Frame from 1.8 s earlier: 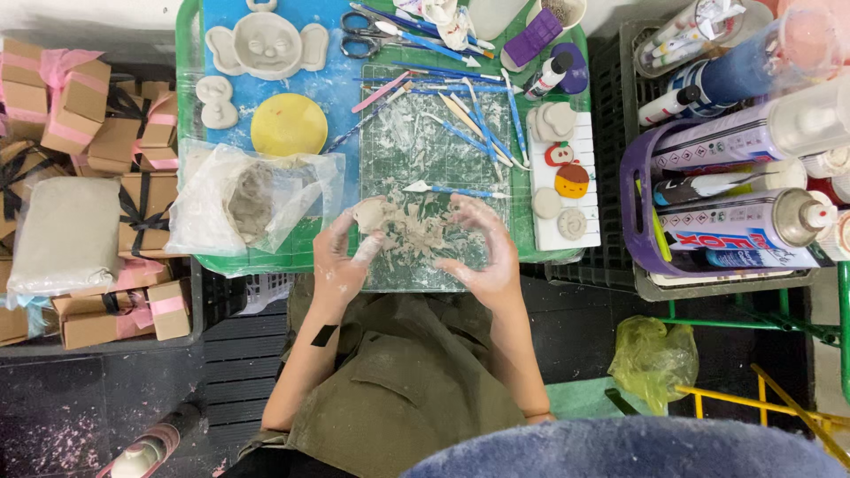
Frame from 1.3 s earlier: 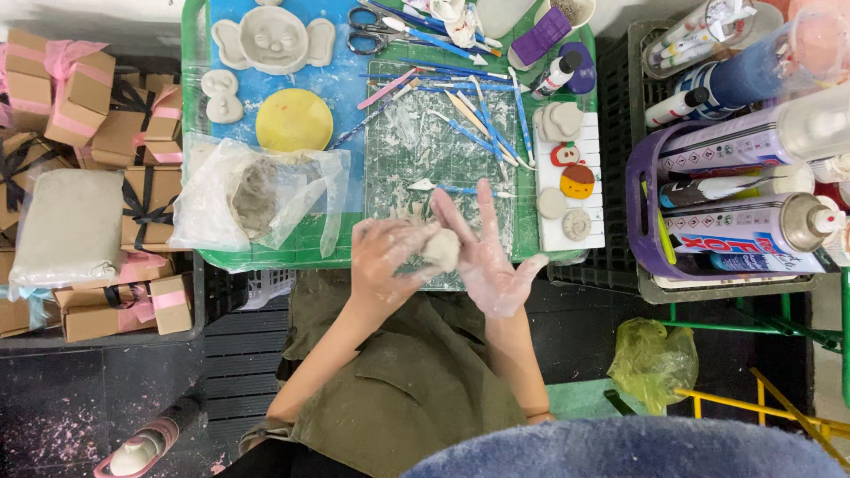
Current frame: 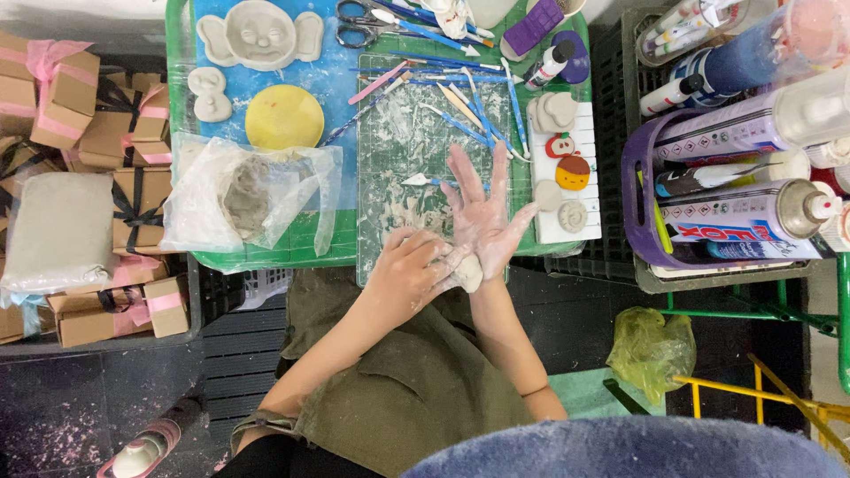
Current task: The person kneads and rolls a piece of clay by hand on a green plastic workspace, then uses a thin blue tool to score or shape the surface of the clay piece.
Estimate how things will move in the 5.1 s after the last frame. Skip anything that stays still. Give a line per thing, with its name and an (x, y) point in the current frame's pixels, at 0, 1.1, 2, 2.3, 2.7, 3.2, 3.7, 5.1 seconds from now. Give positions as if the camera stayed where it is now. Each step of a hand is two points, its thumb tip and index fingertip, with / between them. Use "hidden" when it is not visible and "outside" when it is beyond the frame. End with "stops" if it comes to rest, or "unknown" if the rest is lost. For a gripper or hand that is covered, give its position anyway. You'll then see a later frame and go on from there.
small gray clay ball: (466, 271) (483, 217) (381, 235) (408, 217) (474, 233) hidden hidden hidden
left hand: (450, 283)/(453, 263) (335, 205)/(397, 172) (364, 199)/(368, 242) (360, 203)/(408, 200) (319, 199)/(389, 163) (303, 204)/(380, 151) (292, 193)/(376, 139) (319, 171)/(408, 127)
right hand: (540, 207)/(499, 145) (526, 223)/(496, 199) (541, 227)/(553, 184) (462, 214)/(441, 190) (511, 205)/(478, 227) (380, 290)/(378, 234) (382, 304)/(376, 245) (385, 292)/(396, 219)

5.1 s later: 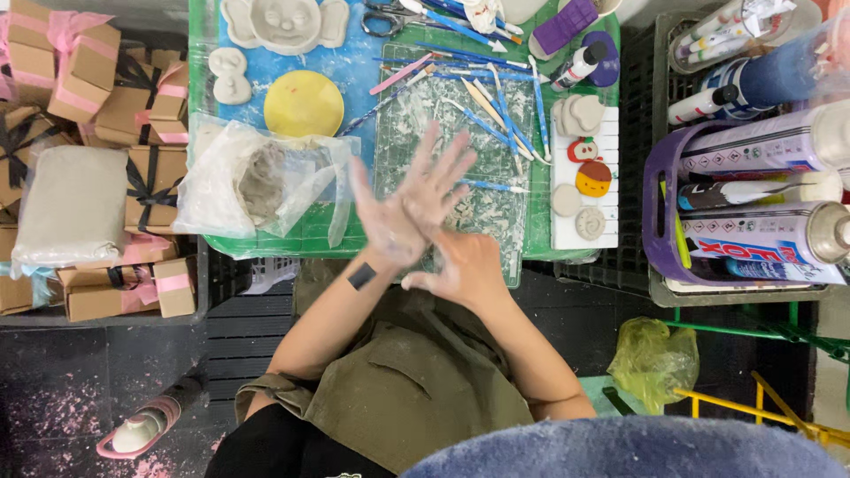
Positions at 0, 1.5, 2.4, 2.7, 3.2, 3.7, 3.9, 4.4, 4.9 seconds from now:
small gray clay ball: hidden (483, 232) (501, 232) (490, 232) (497, 228) (464, 241) (486, 254) (443, 221) (471, 254)
left hand: (342, 161)/(436, 121) (333, 153)/(426, 107) (378, 153)/(392, 209) (388, 160)/(399, 214) (416, 182)/(416, 203) (489, 227)/(479, 224) (501, 252)/(495, 236) (472, 221)/(434, 213) (497, 268)/(488, 242)
right hand: (400, 288)/(416, 215) (501, 206)/(481, 191) (533, 209)/(516, 195) (518, 218)/(518, 195) (525, 210)/(526, 188) (500, 214)/(478, 183) (548, 211)/(489, 169) (566, 226)/(501, 168) (549, 195)/(509, 160)

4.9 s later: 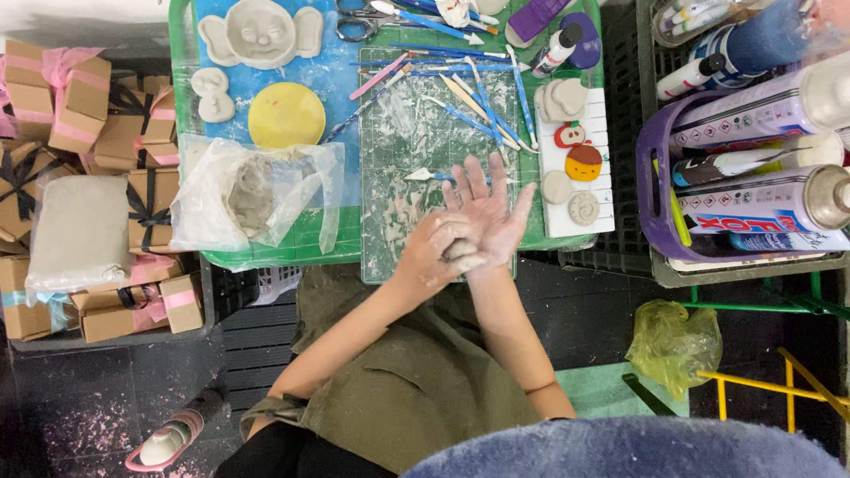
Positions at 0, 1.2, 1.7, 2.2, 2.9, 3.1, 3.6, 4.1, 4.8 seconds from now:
small gray clay ball: (460, 250) (499, 220) (492, 218) (494, 215) (497, 210) (476, 209) (387, 235) (392, 238) (394, 237)
blue sculpting tool with white spade tip: (454, 178) (454, 178) (454, 178) (455, 182) (566, 213) (554, 227) (522, 228) (484, 229) (438, 255)
left hand: (487, 262)/(475, 237) (395, 218)/(399, 199) (419, 178)/(416, 173) (419, 186)/(414, 171) (495, 238)/(510, 203) (479, 227)/(484, 190) (394, 256)/(387, 219) (398, 257)/(388, 221) (402, 253)/(393, 218)
right hand: (536, 185)/(493, 153) (492, 225)/(513, 194) (482, 217)/(497, 200) (465, 177)/(455, 167) (563, 219)/(569, 198) (552, 233)/(552, 216) (529, 232)/(519, 213) (495, 237)/(485, 228) (438, 250)/(438, 243)

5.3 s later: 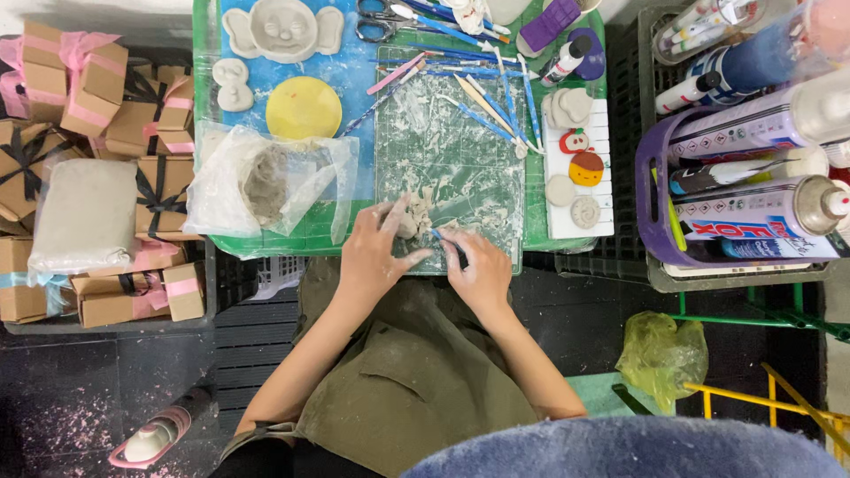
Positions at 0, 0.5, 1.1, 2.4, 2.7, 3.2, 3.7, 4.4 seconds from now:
small gray clay ball: (402, 224) (409, 230) (432, 222) (450, 230) (485, 234) (535, 234) (469, 231) (376, 246)
blue sculpting tool with white spade tip: (445, 242) (448, 248) (460, 235) (495, 202) stops
left hand: (428, 250)/(405, 197) (428, 244)/(412, 192) (439, 217)/(437, 183) (461, 235)/(451, 184) (435, 234)/(422, 184) (359, 210)/(361, 197) (434, 246)/(417, 196) (359, 238)/(365, 191)
right hand: (445, 242)/(444, 233) (453, 253)/(453, 245) (475, 245)/(464, 235) (493, 213)/(462, 183) (528, 206)/(490, 214) (566, 216)/(541, 215) (508, 229)/(468, 240) (468, 257)/(447, 205)

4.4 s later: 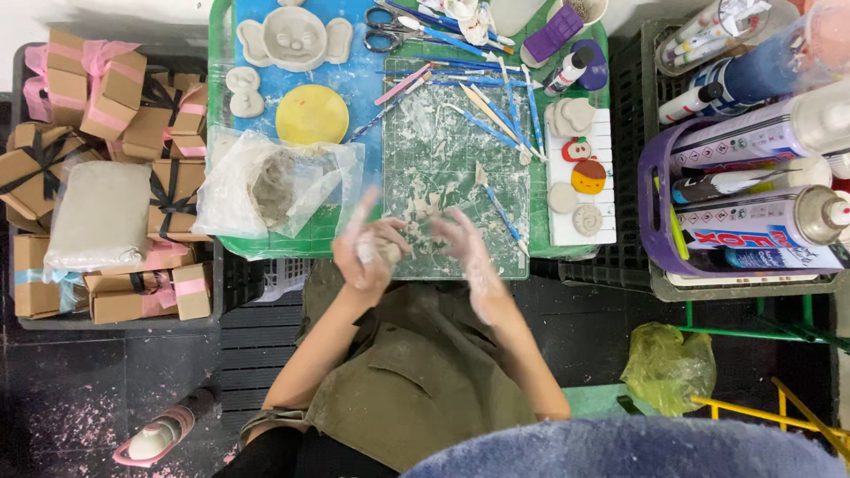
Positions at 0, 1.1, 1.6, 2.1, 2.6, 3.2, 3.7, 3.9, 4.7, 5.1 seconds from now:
small gray clay ball: (381, 248) (378, 181) (371, 177) (380, 179) (393, 178) (394, 174) (393, 174) (392, 172) (435, 217) (435, 215)
blue sculpting tool with white spade tip: (501, 208) (480, 142) (456, 145) (466, 189) (471, 209) (458, 228) (523, 227) (510, 236) (482, 240) (465, 239)
left hand: (365, 240)/(371, 194) (385, 185)/(353, 155) (380, 181)/(348, 153) (391, 181)/(364, 153) (400, 186)/(379, 151) (399, 182)/(383, 149) (399, 178)/(381, 146) (397, 178)/(381, 147) (421, 197)/(446, 186) (442, 221)/(440, 187)
right hand: (472, 260)/(452, 209) (492, 145)/(484, 138) (472, 157)/(457, 148) (485, 192)/(469, 187) (485, 229)/(472, 205) (475, 234)/(457, 222) (533, 237)/(522, 223) (518, 254)/(504, 238) (484, 244)/(484, 229) (473, 247)/(471, 244)

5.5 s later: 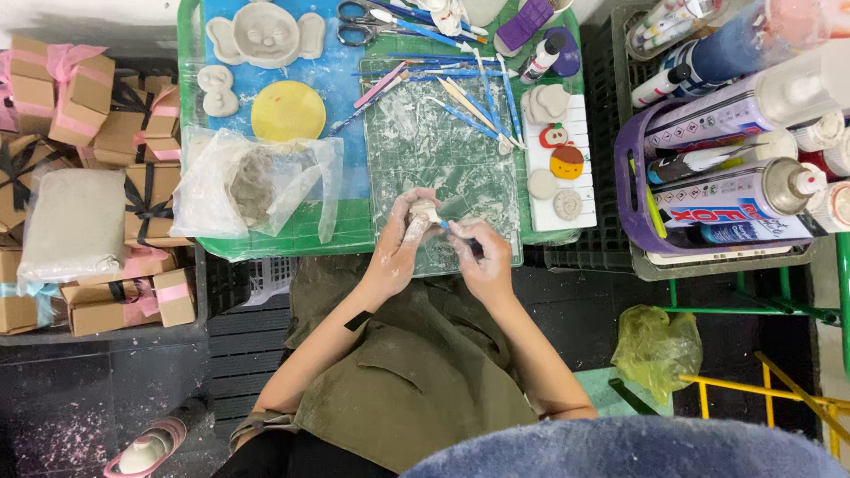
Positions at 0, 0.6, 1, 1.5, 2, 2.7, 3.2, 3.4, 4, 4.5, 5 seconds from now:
small gray clay ball: (421, 214) (428, 220) (431, 223) (408, 221) (400, 218) (396, 207) (372, 206) (364, 206) (366, 204) (366, 200) (436, 233)
blue sculpting tool with white spade tip: (453, 230) (461, 228) (468, 228) (495, 212) (477, 213) (525, 221) (486, 247) (503, 208) (518, 228) (467, 273) (471, 247)
left hand: (424, 220)/(431, 194) (439, 221)/(446, 200) (439, 225)/(444, 207) (400, 212)/(420, 212) (401, 209)/(406, 188) (391, 196)/(408, 188) (337, 201)/(371, 185) (327, 206)/(359, 188) (337, 204)/(365, 185) (340, 197)/(365, 184) (462, 249)/(450, 220)
right hand: (456, 241)/(455, 233) (468, 242)/(466, 233) (485, 242)/(475, 233) (499, 221)/(495, 205) (481, 225)/(481, 208) (531, 228)/(530, 218) (489, 253)/(481, 250) (507, 208)/(505, 201) (525, 229)/(523, 224) (484, 276)/(475, 265) (471, 258)/(469, 250)

